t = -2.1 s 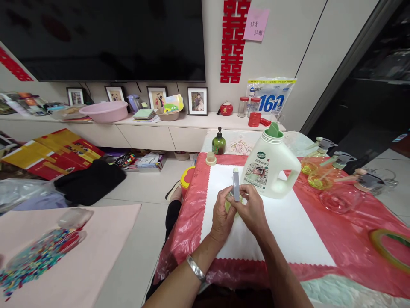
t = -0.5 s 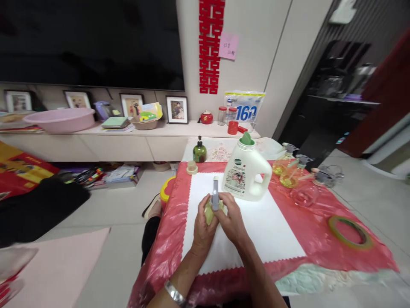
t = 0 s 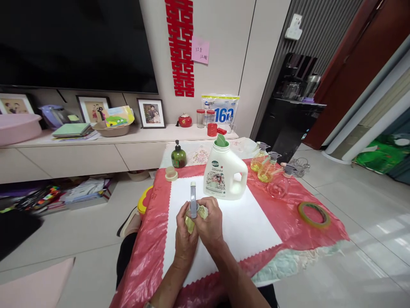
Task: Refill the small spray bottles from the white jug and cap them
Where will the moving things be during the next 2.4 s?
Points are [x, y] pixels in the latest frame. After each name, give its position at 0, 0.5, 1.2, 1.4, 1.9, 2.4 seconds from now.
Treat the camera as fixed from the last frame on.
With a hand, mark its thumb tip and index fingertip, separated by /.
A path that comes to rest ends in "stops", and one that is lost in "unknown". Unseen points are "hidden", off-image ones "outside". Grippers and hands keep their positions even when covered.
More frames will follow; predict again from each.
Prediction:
yellow spray bottle with grey trigger head: [193, 216] [194, 214] [205, 213] [205, 216] [224, 213] [295, 204]
left hand: [198, 219]/[186, 204] [198, 218]/[187, 204] [212, 229]/[196, 204] [211, 227]/[199, 206] [214, 229]/[201, 205] [208, 222]/[206, 212]
right hand: [194, 211]/[195, 206] [192, 208]/[197, 206] [211, 202]/[213, 189] [205, 213]/[205, 202] [220, 215]/[226, 199] [287, 203]/[295, 200]

